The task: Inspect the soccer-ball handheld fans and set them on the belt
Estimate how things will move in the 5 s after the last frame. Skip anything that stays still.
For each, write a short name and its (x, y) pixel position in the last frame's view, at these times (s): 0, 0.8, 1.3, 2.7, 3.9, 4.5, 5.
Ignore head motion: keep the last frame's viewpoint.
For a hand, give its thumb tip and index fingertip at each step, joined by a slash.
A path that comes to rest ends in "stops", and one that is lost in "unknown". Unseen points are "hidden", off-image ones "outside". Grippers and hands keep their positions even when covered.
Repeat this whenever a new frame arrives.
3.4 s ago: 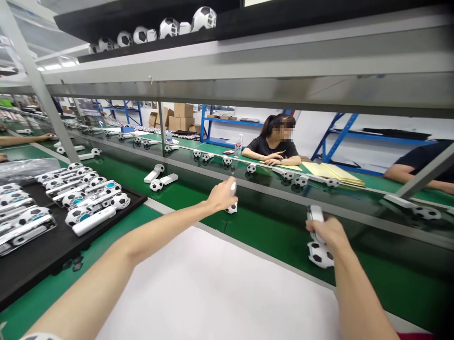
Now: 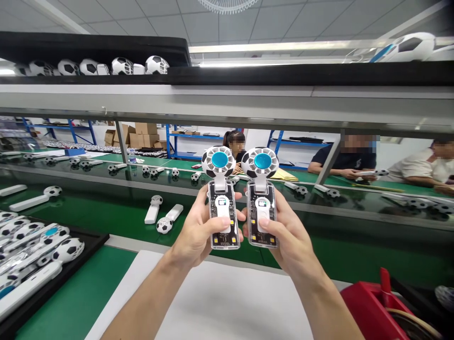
soccer-ball handheld fan: (221, 198) (223, 203) (222, 206) outside (173, 330) outside (202, 228)
soccer-ball handheld fan: (261, 197) (271, 197) (274, 205) outside outside (245, 232) (277, 239)
soccer-ball handheld fan: (170, 218) (170, 218) (170, 218) (170, 218) (170, 218) (170, 218) (251, 237)
left hand: (235, 216)/(227, 189) (225, 197)/(224, 194) (220, 196)/(225, 200) (209, 318)/(202, 301) outside outside (189, 234)/(197, 226)
right hand: (257, 212)/(257, 181) (263, 219)/(261, 184) (270, 197)/(263, 194) (243, 323)/(251, 319) (186, 301)/(195, 299) (244, 220)/(251, 213) (232, 233)/(234, 222)

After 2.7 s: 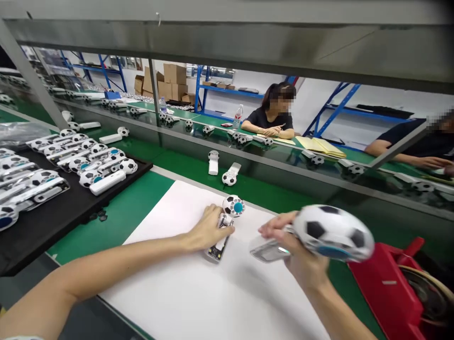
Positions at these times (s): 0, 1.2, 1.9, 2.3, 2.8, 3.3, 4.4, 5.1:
soccer-ball handheld fan: (224, 230) (212, 219) (223, 218) (247, 157) (262, 165) stops
soccer-ball handheld fan: (312, 238) (232, 201) (278, 178) (314, 190) stops
soccer-ball handheld fan: (231, 175) (231, 175) (231, 175) (282, 175) (296, 170) (311, 170) (318, 130) (244, 232)
soccer-ball handheld fan: (214, 162) (214, 162) (214, 162) (214, 162) (258, 169) (266, 165) (293, 91) (257, 157)
left hand: (232, 227)/(226, 219) (216, 258)/(218, 249) (212, 245)/(225, 238) (219, 176)/(226, 171) (261, 186)/(257, 179) (265, 160)/(262, 163) (265, 139)/(266, 126) (282, 163)/(272, 143)
right hand: (270, 224)/(276, 224) (223, 206)/(230, 207) (273, 175)/(282, 171) (257, 184)/(261, 176) (276, 172)/(281, 172) (295, 165)/(288, 167) (300, 145)/(300, 135) (259, 229)/(271, 207)

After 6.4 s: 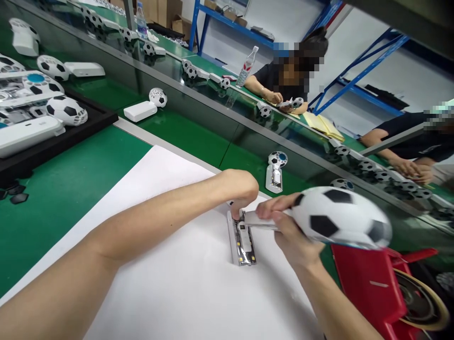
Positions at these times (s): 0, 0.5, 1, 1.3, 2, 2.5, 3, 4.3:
soccer-ball handheld fan: (241, 232) (244, 234) (246, 225) (281, 116) (277, 119) hidden hidden hidden
soccer-ball handheld fan: (312, 217) (372, 211) (296, 190) (317, 161) (363, 122) outside outside outside
left hand: (271, 190)/(256, 186) (238, 228)/(251, 209) (252, 210)/(263, 195) (252, 130)/(285, 116) (269, 129)/(258, 129) (384, 94)/(372, 9) (403, 92)/outside (453, 64)/(399, 5)
right hand: (275, 210)/(277, 213) (330, 199)/(336, 199) (300, 186)/(296, 176) (327, 151)/(315, 143) (362, 134)/(357, 110) (449, 114)/outside outside outside

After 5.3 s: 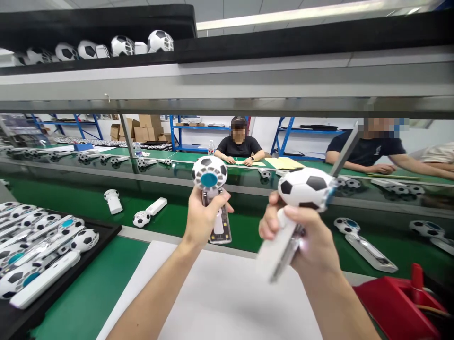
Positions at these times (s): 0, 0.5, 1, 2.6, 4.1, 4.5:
soccer-ball handheld fan: (214, 198) (165, 201) hidden (272, 244) stops
soccer-ball handheld fan: (294, 219) hidden hidden (365, 184) hidden hidden
soccer-ball handheld fan: (176, 215) (176, 215) (176, 215) (277, 228) hidden hidden
left hand: (226, 190)/(218, 189) (178, 179)/(171, 184) unknown

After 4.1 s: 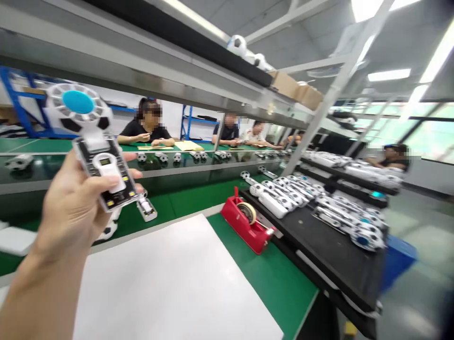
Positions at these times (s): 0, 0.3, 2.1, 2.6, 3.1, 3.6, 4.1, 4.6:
soccer-ball handheld fan: hidden hidden outside hidden (32, 191) (76, 196) (79, 194) (112, 198)
soccer-ball handheld fan: (109, 227) (109, 227) hidden (157, 189) (159, 165) (173, 149) (187, 147) (190, 145)
soccer-ball handheld fan: (14, 240) (14, 240) (14, 240) (14, 240) (14, 240) (14, 240) (14, 240) (131, 194)

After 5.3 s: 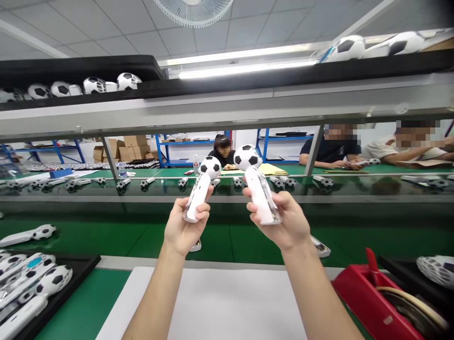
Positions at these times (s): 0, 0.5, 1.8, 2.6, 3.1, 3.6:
soccer-ball handheld fan: (256, 184) (245, 188) (240, 189) (244, 192) (274, 201) (310, 212)
soccer-ball handheld fan: (201, 189) (196, 188) (200, 193) (196, 200) (102, 226) (169, 229)
left hand: (193, 198)/(202, 184) (209, 211)/(202, 180) (213, 208)/(210, 184) (197, 193)/(212, 196) (132, 206)/(130, 213) (190, 203)/(174, 203)
right hand: (269, 196)/(250, 183) (242, 215)/(239, 185) (236, 204)/(236, 174) (243, 190)/(243, 189) unknown

